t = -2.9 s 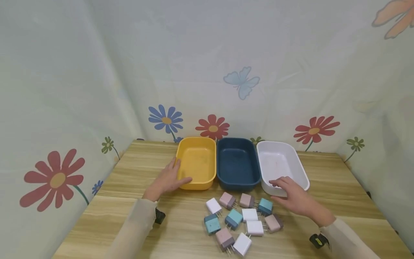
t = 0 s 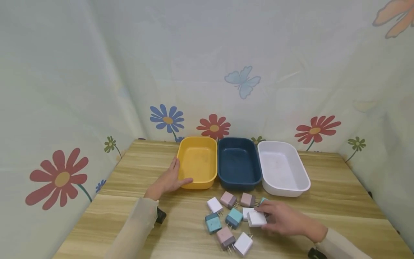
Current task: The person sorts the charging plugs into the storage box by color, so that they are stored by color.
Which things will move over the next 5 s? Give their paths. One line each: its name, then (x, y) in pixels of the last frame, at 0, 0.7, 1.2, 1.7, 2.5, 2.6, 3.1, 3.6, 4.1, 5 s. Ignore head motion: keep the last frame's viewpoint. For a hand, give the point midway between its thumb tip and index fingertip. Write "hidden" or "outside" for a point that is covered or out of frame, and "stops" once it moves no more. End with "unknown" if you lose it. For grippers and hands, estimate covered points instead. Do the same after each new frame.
white charging plug: (257, 219) (253, 198) (245, 189) (237, 182) (220, 177) (219, 176) (214, 170) (214, 165) (210, 163) (210, 161)
right hand: (252, 216) (248, 198) (241, 188) (233, 182) (217, 177) (215, 176) (211, 170) (210, 166) (207, 164) (207, 161)

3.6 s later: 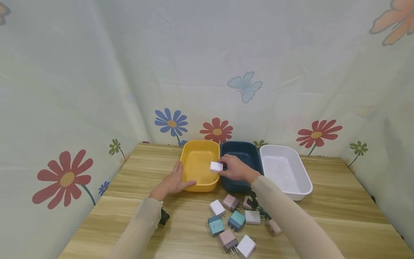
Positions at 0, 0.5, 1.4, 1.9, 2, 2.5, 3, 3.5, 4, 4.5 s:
white charging plug: (217, 167) (213, 165) (213, 163) (213, 162) (213, 161) (213, 159) (211, 165) stops
right hand: (213, 168) (210, 167) (210, 164) (210, 162) (210, 162) (210, 160) (213, 156) (223, 157) (234, 171) (246, 194)

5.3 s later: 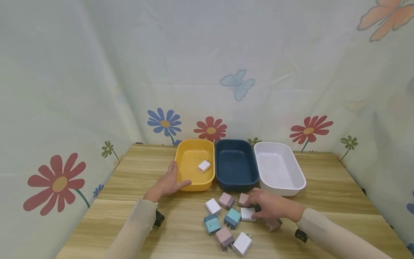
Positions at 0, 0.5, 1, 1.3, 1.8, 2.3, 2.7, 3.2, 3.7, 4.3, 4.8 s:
white charging plug: (248, 214) (248, 214) (248, 215) (249, 214) (247, 208) (243, 202) (240, 196) (235, 188) (231, 183) (224, 177) (216, 174)
right hand: (243, 210) (242, 212) (241, 214) (241, 212) (240, 206) (236, 200) (232, 195) (228, 188) (224, 183) (217, 177) (210, 174)

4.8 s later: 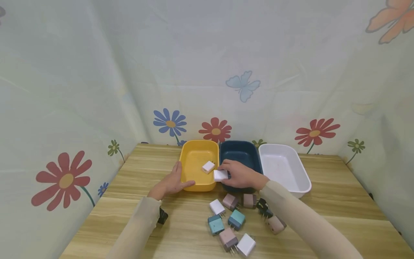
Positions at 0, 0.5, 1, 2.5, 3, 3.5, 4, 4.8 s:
white charging plug: (221, 176) (215, 172) (211, 172) (200, 178) stops
right hand: (214, 175) (209, 172) (206, 171) (207, 171) (217, 173) (227, 186) (236, 199) (241, 228)

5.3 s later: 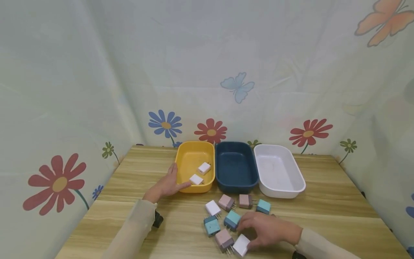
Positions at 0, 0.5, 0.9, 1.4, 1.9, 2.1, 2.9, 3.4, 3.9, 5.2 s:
white charging plug: (241, 245) (242, 245) (241, 244) (242, 235) (240, 221) (239, 217) (232, 200) (225, 188) (222, 178) (210, 169)
right hand: (236, 236) (236, 239) (235, 240) (237, 230) (235, 219) (234, 216) (227, 199) (221, 188) (217, 178) (207, 169)

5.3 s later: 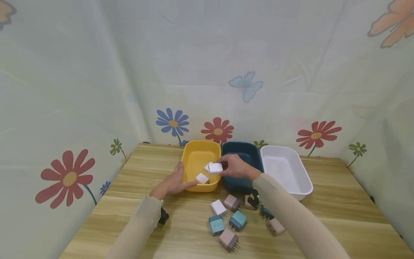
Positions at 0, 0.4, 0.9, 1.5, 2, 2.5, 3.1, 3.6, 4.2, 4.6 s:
white charging plug: (215, 168) (209, 168) (206, 167) (206, 168) (205, 167) (201, 167) (195, 163) stops
right hand: (212, 168) (207, 168) (204, 168) (203, 168) (202, 168) (201, 165) (204, 163) (212, 169) (217, 184) (217, 196)

